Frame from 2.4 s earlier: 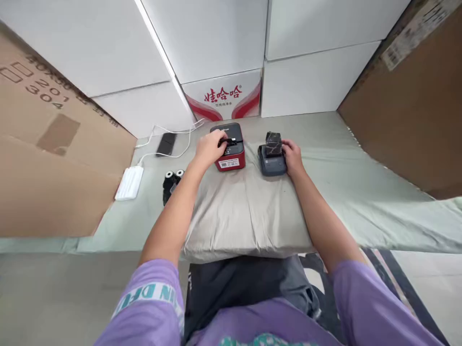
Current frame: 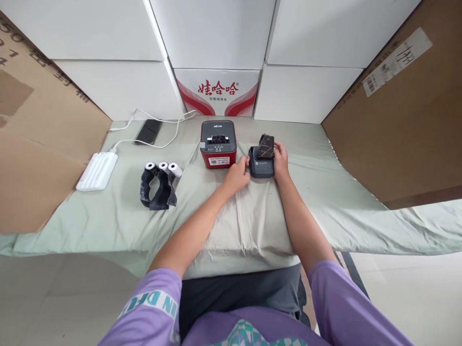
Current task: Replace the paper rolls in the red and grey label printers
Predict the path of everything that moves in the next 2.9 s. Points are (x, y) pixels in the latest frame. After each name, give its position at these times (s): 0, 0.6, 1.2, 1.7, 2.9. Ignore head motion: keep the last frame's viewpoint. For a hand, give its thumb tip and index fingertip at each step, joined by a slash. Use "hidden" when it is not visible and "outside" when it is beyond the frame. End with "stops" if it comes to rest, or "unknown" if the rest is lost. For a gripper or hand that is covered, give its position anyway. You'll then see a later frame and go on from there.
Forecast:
right hand: (272, 148)/(271, 144) (273, 149)/(272, 144) (273, 148)/(272, 144) (273, 149)/(272, 144) (284, 146)/(276, 145)

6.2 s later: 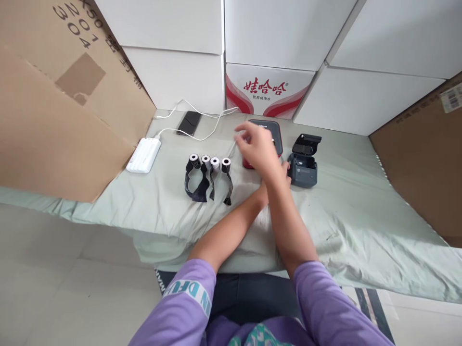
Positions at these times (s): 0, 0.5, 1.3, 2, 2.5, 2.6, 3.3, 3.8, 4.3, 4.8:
white paper roll with dark tail: (206, 162) (206, 163) (332, 131) (304, 158) (303, 163) stops
right hand: (237, 137)/(233, 131) (206, 164)/(205, 159) (328, 134)/(328, 119) (305, 156)/(305, 147) (323, 147)/(311, 146) (322, 150)/(311, 147) (312, 165)/(309, 153) (311, 166)/(309, 151) (309, 164)/(307, 152) (310, 160)/(308, 152)

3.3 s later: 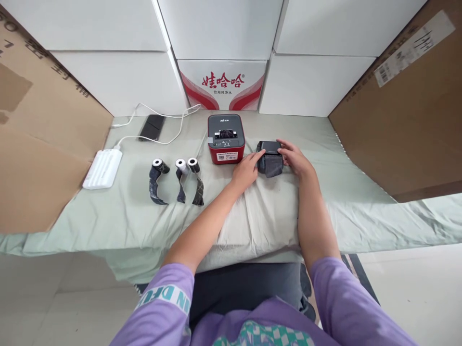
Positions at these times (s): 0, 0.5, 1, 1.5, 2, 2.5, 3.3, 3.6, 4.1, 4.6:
right hand: (277, 151)/(274, 141) (276, 152)/(275, 138) (274, 151)/(273, 139) (275, 146)/(274, 140) (282, 139)/(277, 136) stops

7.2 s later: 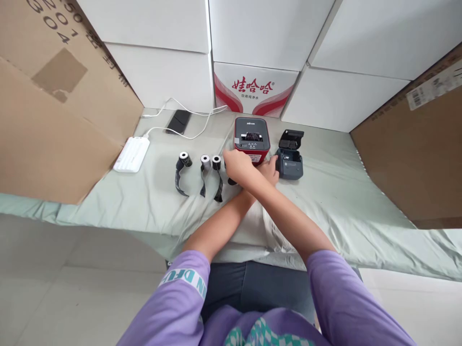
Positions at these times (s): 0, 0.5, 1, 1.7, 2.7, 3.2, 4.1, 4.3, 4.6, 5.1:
black paper roll with creased tail: (217, 162) (216, 163) (294, 141) (289, 157) (296, 149) stops
left hand: (275, 171)/(277, 155) (274, 171)/(277, 156) (276, 171)/(278, 158) (274, 171)/(277, 156) (273, 172)/(285, 155) (274, 167)/(282, 155) (238, 140)/(229, 145) (238, 141)/(229, 145) (237, 143)/(228, 144) (244, 144)/(230, 142)
right hand: (229, 165)/(223, 160) (211, 162)/(213, 158) (296, 149)/(300, 140) (291, 156)/(290, 152) (293, 158)/(295, 145) (302, 150)/(298, 144) (304, 149)/(299, 148) stops

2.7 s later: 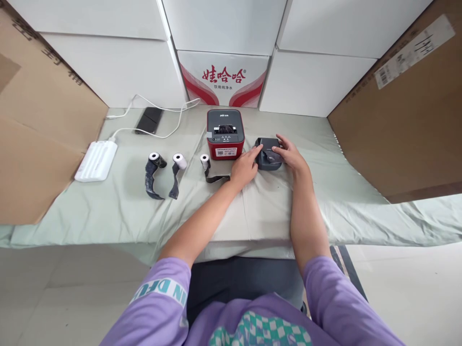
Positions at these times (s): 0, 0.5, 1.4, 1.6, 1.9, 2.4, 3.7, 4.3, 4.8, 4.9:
left hand: (253, 164)/(263, 145) (252, 159)/(259, 146) (211, 135)/(202, 141) (211, 136)/(202, 140) (212, 137)/(201, 139) (218, 138)/(203, 137) (209, 130)/(205, 138) unknown
right hand: (271, 148)/(274, 135) (279, 139)/(276, 133) stops

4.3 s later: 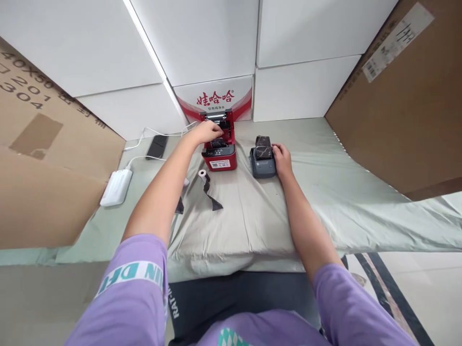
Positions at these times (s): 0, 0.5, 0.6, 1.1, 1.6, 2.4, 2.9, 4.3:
dark paper roll with long curved tail: (160, 182) (160, 182) (160, 182) (160, 182) (160, 182) (160, 182) (154, 160) (216, 144)
black paper roll with short tail: (218, 142) (218, 143) (218, 142) (193, 134) (183, 152) (196, 175) stops

